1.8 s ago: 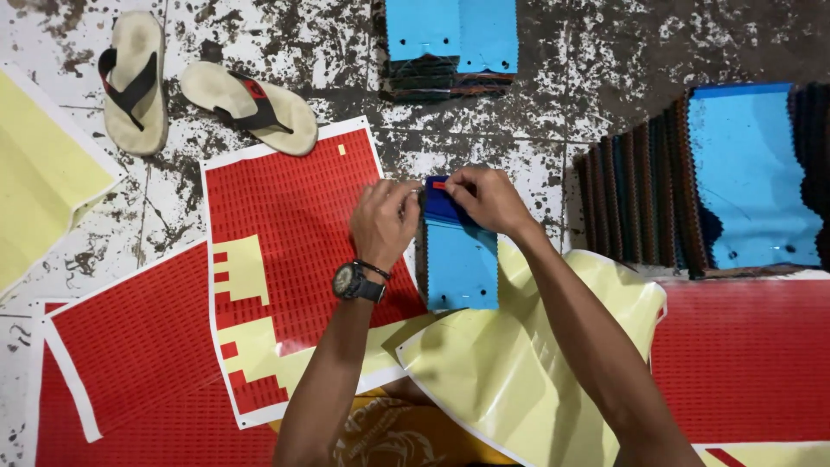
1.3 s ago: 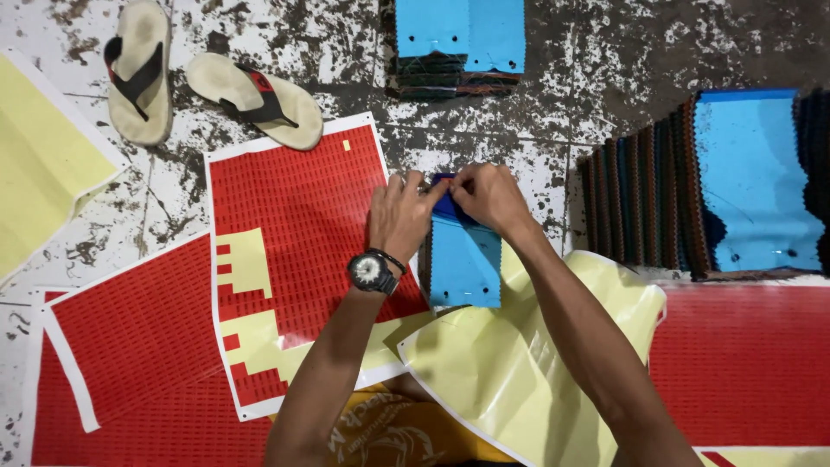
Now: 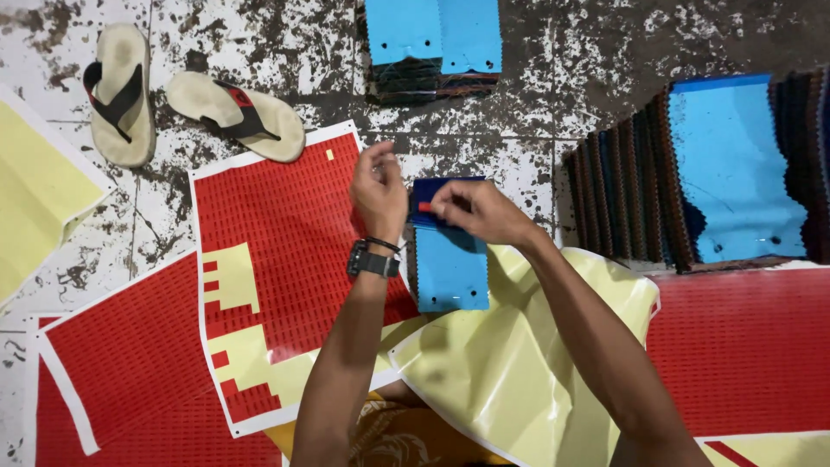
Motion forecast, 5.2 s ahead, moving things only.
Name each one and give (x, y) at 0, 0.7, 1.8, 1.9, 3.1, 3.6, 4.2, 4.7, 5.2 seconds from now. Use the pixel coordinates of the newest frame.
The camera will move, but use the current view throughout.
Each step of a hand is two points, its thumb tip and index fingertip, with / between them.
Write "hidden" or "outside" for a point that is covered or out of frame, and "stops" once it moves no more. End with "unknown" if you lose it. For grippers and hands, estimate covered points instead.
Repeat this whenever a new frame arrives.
yellow backing sheet with a strip of red stickers: (525, 353) (525, 353) (525, 353) (525, 353) (525, 353) (527, 351) (528, 348) (539, 346) (545, 348)
left hand: (391, 163)/(393, 147) (401, 203)/(422, 191) (411, 193)/(426, 188) (412, 191)/(426, 189) (433, 217)/(441, 209) (682, 412)/(698, 408) (613, 412)/(637, 362) (617, 440)/(631, 426) (639, 437)/(638, 429)
right hand: (438, 211)/(435, 211) (437, 200)/(436, 196) (451, 221)/(444, 193) (447, 222)/(443, 190) (448, 330)/(449, 308) (672, 386)/(678, 371) (609, 437)/(616, 429) (620, 438)/(630, 436) (606, 428)/(615, 418)

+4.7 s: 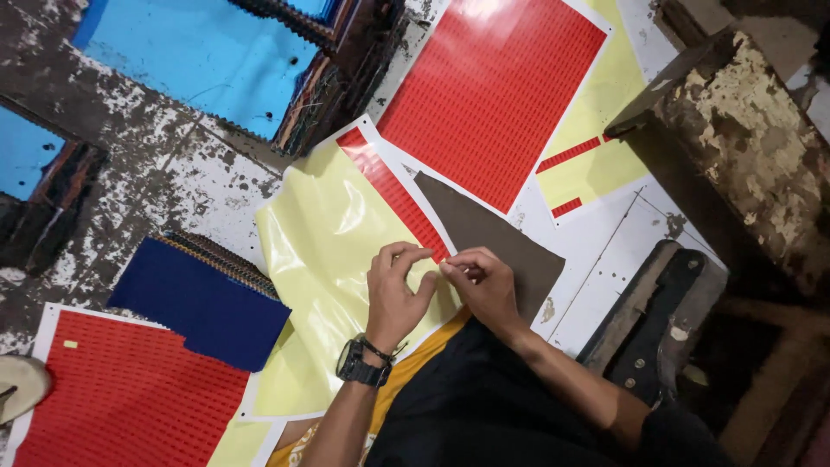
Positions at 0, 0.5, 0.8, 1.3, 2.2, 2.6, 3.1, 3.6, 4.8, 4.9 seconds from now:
small red sticker: hidden (437, 254) hidden hidden (397, 224) (383, 225) (378, 230) (365, 216) (373, 210) (359, 210)
left hand: (436, 275)/(434, 255) (436, 261)/(432, 256) (429, 265)/(423, 241) (428, 263)/(408, 233) (425, 264)/(390, 228) (424, 270)/(381, 235) (412, 268)/(383, 238) (390, 249)/(365, 225) (426, 253)/(396, 215) (418, 257)/(386, 212)
right hand: (441, 268)/(447, 258) (438, 267)/(442, 251) (437, 266)/(444, 260) (433, 265)/(441, 251) (434, 257)/(438, 247) (425, 280)/(426, 263) (428, 252)/(435, 238) (422, 279)/(424, 272) (437, 268)/(439, 252) (435, 270)/(439, 251)

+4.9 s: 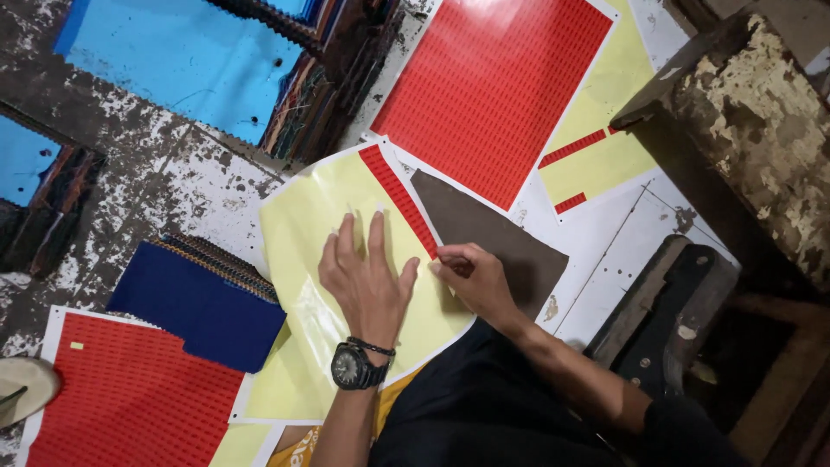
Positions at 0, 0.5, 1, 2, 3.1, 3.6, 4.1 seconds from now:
fabric swatch booklet: (198, 301) (198, 301) (198, 301) (198, 301) (210, 313) (208, 318) (184, 330)
yellow backing sheet with a strip of red stickers: (357, 283) (356, 282) (377, 282) stops
small red sticker: (351, 211) (341, 216) (267, 227) hidden hidden hidden hidden
left hand: (413, 257)/(379, 214) (407, 263)/(370, 218) (272, 262)/(257, 242) (68, 421)/(117, 397) (137, 333)/(119, 313) (122, 347)/(100, 329) (99, 354)/(68, 334)
right hand: (432, 269)/(436, 250) (430, 264)/(434, 255) (351, 332)/(352, 318) (108, 395)/(106, 394) (135, 298)/(139, 294) (134, 291)/(140, 292) (111, 329)/(109, 326)

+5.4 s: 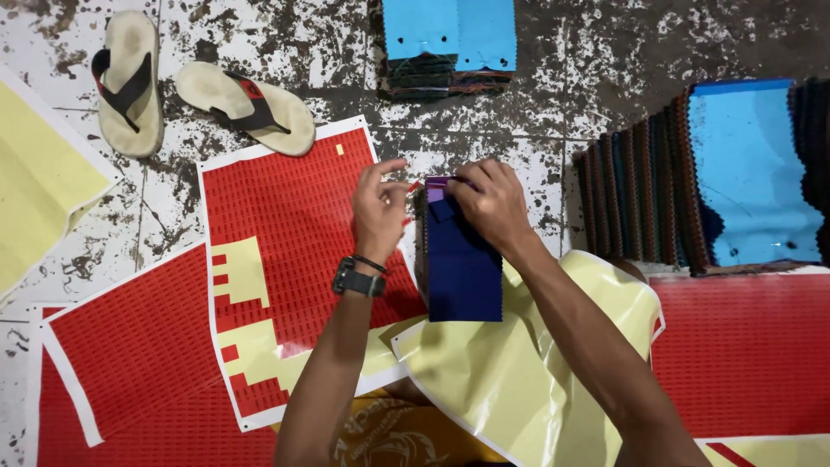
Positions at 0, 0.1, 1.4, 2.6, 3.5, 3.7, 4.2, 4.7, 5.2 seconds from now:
left hand: (395, 194)/(404, 162) (397, 189)/(403, 159) (424, 200)/(437, 188) (408, 200)/(426, 193) (412, 185)/(417, 168) (432, 177)/(436, 165) (412, 189)/(421, 181) (417, 196)/(436, 190) (408, 193)/(422, 180)
right hand: (453, 182)/(452, 186) (449, 205)/(450, 203) (454, 186)/(450, 164) (447, 190)/(443, 190) (451, 209)/(454, 209) (440, 218)/(434, 212) (448, 193)/(442, 193) (446, 200)/(445, 196) (456, 181)/(458, 189)

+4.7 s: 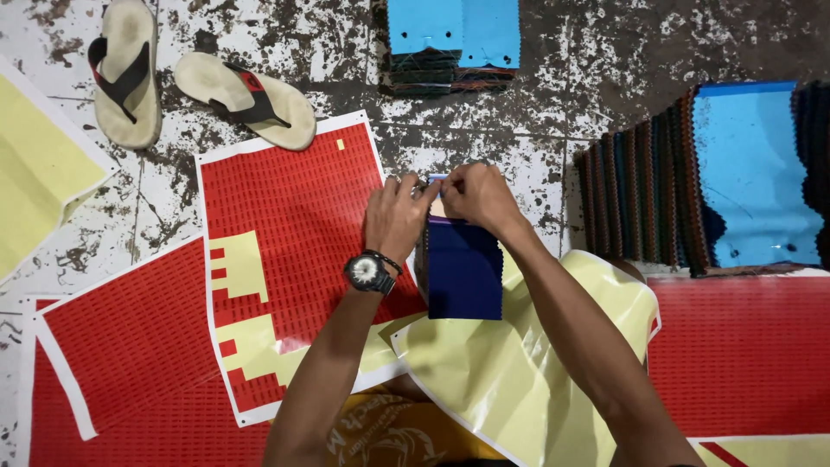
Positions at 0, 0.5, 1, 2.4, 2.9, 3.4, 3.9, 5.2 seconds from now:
left hand: (417, 193)/(437, 187) (409, 189)/(423, 177) (416, 180)/(422, 168) (414, 198)/(428, 190) (419, 194)/(439, 187) (418, 193)/(439, 181) (420, 184)/(439, 180) (434, 202)/(443, 189)
right hand: (446, 197)/(444, 193) (457, 178)/(458, 186) (453, 220)/(453, 208) (453, 194)/(453, 194) (462, 188)/(459, 170) (462, 190)/(473, 201) (468, 209)/(451, 173) (471, 310)/(472, 290)

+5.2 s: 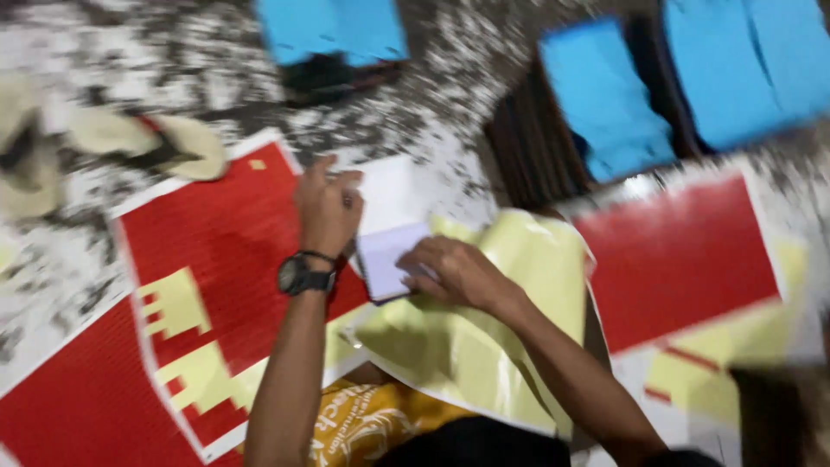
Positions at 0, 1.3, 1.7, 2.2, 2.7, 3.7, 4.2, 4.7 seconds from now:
fabric swatch booklet: (392, 230) (430, 229) stops
yellow backing sheet with a strip of red stickers: (480, 324) (508, 301) (518, 299) (520, 302) (510, 300) (523, 302) (524, 301) (528, 298)
small red sticker: hidden hidden (577, 317) (575, 298) (572, 277) (562, 269) stops
left hand: (353, 193)/(359, 179) (551, 338)/(578, 306) (579, 329)/(574, 315) (567, 321)/(580, 303) (566, 313)/(564, 279) (567, 318)/(555, 268) (565, 312)/(551, 267) (574, 320)/(557, 273)
right hand: (407, 280)/(404, 262) (566, 321)/(578, 316) (565, 332)/(575, 322) (567, 316)/(575, 317) (563, 312)/(575, 311) (551, 331)/(557, 314) (567, 303)/(578, 303) (560, 327)/(565, 317)

